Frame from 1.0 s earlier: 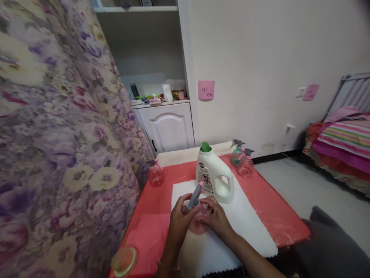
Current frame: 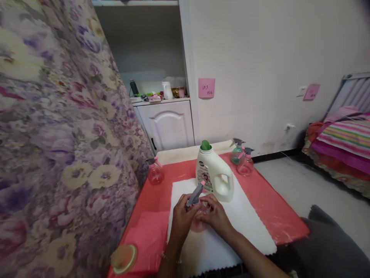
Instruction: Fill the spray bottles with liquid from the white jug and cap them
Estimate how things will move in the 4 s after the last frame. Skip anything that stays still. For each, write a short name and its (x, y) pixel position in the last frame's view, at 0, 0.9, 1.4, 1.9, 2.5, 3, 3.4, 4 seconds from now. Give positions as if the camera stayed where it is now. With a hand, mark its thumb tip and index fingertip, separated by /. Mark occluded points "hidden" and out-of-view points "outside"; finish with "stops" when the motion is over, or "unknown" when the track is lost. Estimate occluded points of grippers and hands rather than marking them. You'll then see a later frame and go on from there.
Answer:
pink spray bottle with grey trigger head: (198, 215) (196, 215) (199, 212) (199, 216) (201, 217) (202, 223) (199, 221) (204, 220)
left hand: (199, 204)/(198, 201) (198, 203)/(198, 199) (197, 206)/(198, 197) (197, 205)/(193, 204) (199, 207)/(201, 202) (200, 212)/(198, 208) (190, 212)/(196, 215) (184, 224)/(187, 219)
right hand: (199, 217)/(197, 200) (196, 216)/(197, 200) (200, 225)/(202, 198) (205, 225)/(205, 202) (206, 232)/(207, 205) (206, 232)/(205, 205) (199, 229)/(197, 204) (202, 210)/(202, 206)

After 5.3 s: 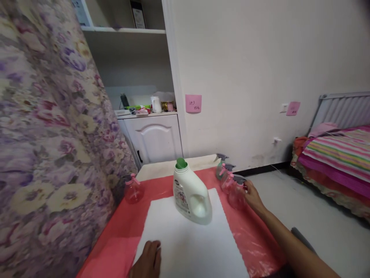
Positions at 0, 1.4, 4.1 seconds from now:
translucent pink spray bottle body: (134, 192) (134, 192) (146, 230)
grey and pink spray head: (129, 178) (129, 178) (128, 213)
right hand: (238, 186)/(237, 185) (240, 188)/(238, 185) (206, 262)/(200, 253)

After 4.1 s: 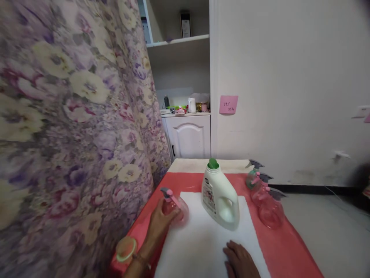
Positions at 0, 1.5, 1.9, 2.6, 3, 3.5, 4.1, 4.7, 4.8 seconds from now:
translucent pink spray bottle body: (177, 212) outside outside outside outside outside outside outside outside
grey and pink spray head: (166, 193) (216, 241) (217, 242) (215, 246) (215, 238) (212, 232) (212, 230) (222, 243) (223, 246)
left hand: (177, 208)/(173, 197) (217, 256)/(217, 242) (217, 258)/(219, 245) (224, 259)/(217, 245) (222, 251)/(218, 234) (219, 245)/(213, 231) (220, 243)/(212, 228) (224, 253)/(226, 241) (225, 255)/(224, 240)
right hand: (229, 262)/(223, 250) outside/(219, 260) outside/(220, 260) outside/(222, 256) outside/(222, 251) outside/(223, 250) outside/(223, 251) outside/(222, 270) outside/(222, 269)

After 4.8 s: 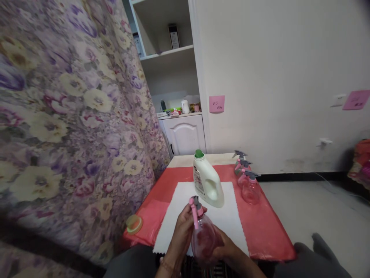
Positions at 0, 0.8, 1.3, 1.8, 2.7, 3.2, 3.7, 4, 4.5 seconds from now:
translucent pink spray bottle body: (205, 239) (204, 237) (205, 234) (204, 230) (183, 209) (187, 211) stops
grey and pink spray head: (195, 205) (189, 197) (158, 186) (155, 193) (159, 201) stops
left hand: (198, 211)/(200, 205) (193, 207)/(190, 201) (162, 195)/(159, 192) (163, 191)/(159, 193) (163, 199)/(158, 198) unknown
right hand: (214, 260)/(201, 227) (209, 260)/(202, 224) (206, 250)/(208, 220) (203, 238)/(205, 217) (182, 220)/(190, 201) (186, 221)/(195, 201) (204, 231)/(205, 218) (209, 235)/(209, 222) (211, 185)/(214, 185)

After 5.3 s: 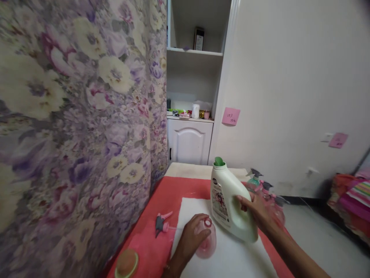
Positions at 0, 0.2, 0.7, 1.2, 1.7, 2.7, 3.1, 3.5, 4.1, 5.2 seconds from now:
white jug with green spout: (231, 202) (244, 212) (270, 247) (277, 249) (280, 248) (280, 242) (280, 242) (280, 241) stops
right hand: (237, 197)/(245, 206) (249, 202)/(259, 212) (265, 229)/(263, 224) (262, 237)/(251, 223) (260, 236)/(249, 224) (256, 230)/(246, 217) (256, 228)/(244, 214) (255, 227)/(247, 218) stops

